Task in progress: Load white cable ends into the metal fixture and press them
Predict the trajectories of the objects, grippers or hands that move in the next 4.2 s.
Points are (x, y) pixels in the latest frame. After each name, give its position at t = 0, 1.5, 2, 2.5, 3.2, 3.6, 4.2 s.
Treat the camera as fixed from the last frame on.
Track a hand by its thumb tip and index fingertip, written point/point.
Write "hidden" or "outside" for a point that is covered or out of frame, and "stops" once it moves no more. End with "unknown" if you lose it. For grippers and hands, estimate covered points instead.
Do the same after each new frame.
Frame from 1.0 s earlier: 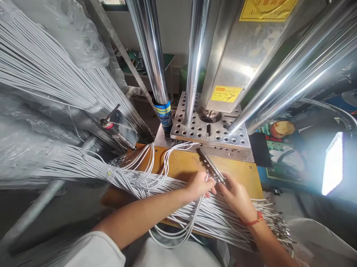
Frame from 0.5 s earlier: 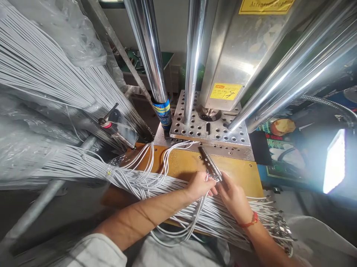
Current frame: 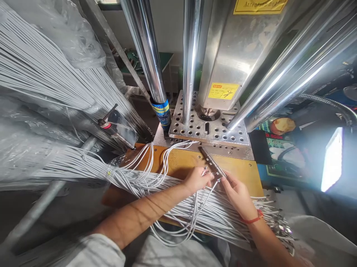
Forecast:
left hand: (212, 175)/(211, 180) (208, 167)/(204, 170) (206, 166)/(207, 170) (203, 161)/(207, 164) (208, 165)/(204, 170) (207, 165)/(204, 170) (202, 155)/(200, 161)

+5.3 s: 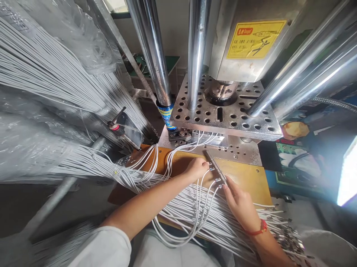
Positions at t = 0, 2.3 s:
slotted metal fixture bar: (216, 168) (216, 189)
small bunch of white cables: (198, 222) (191, 235)
small bunch of white cables: (171, 155) (189, 169)
left hand: (207, 164)/(206, 171) (194, 156)/(196, 165)
right hand: (224, 186)/(223, 176) (217, 133)/(220, 138)

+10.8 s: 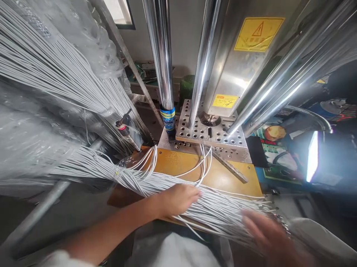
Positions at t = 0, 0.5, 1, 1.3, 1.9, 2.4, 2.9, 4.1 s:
small bunch of white cables: hidden (204, 185) (205, 178) (204, 182) (184, 231) (192, 225) (197, 220) (197, 216)
left hand: (196, 200)/(201, 205) (188, 174)/(189, 173) (193, 173)/(192, 176) (196, 179)/(193, 184) (219, 202)/(213, 210) (218, 191)/(216, 199) (221, 187)/(217, 195) (220, 174)/(219, 180)
right hand: (240, 206)/(236, 202) (217, 188)/(220, 195) (235, 209)/(233, 195) (215, 198)/(213, 186) (210, 184)/(207, 181) (222, 183)/(213, 166) (228, 179)/(225, 179) (236, 177)/(237, 176)

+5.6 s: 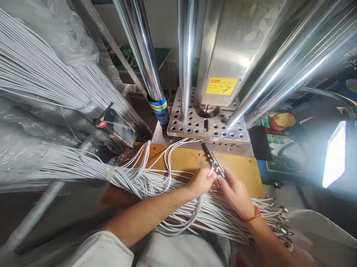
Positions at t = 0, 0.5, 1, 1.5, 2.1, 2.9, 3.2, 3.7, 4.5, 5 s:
left hand: (215, 173)/(215, 179) (214, 176)/(215, 179) (216, 178)/(215, 181) (216, 178)/(216, 179) (217, 179)/(216, 179) (205, 161)/(208, 165) (208, 168)/(209, 171) (206, 168)/(209, 170) stops

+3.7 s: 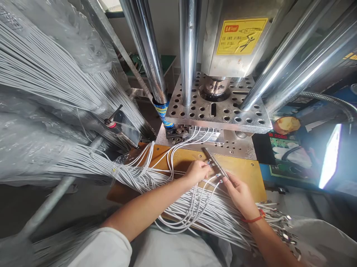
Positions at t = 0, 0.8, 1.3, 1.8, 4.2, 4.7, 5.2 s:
slotted metal fixture bar: (215, 164) (215, 165) (212, 165) (213, 167) (216, 182) stops
small bunch of white cables: (171, 152) (171, 152) (171, 152) (171, 152) (181, 149) (180, 144) (175, 168)
left hand: (208, 170)/(210, 172) (207, 170)/(211, 172) (208, 171)/(211, 173) (196, 159)/(199, 163) (191, 144)/(192, 145) (195, 141)/(196, 149) (186, 162)/(186, 170)

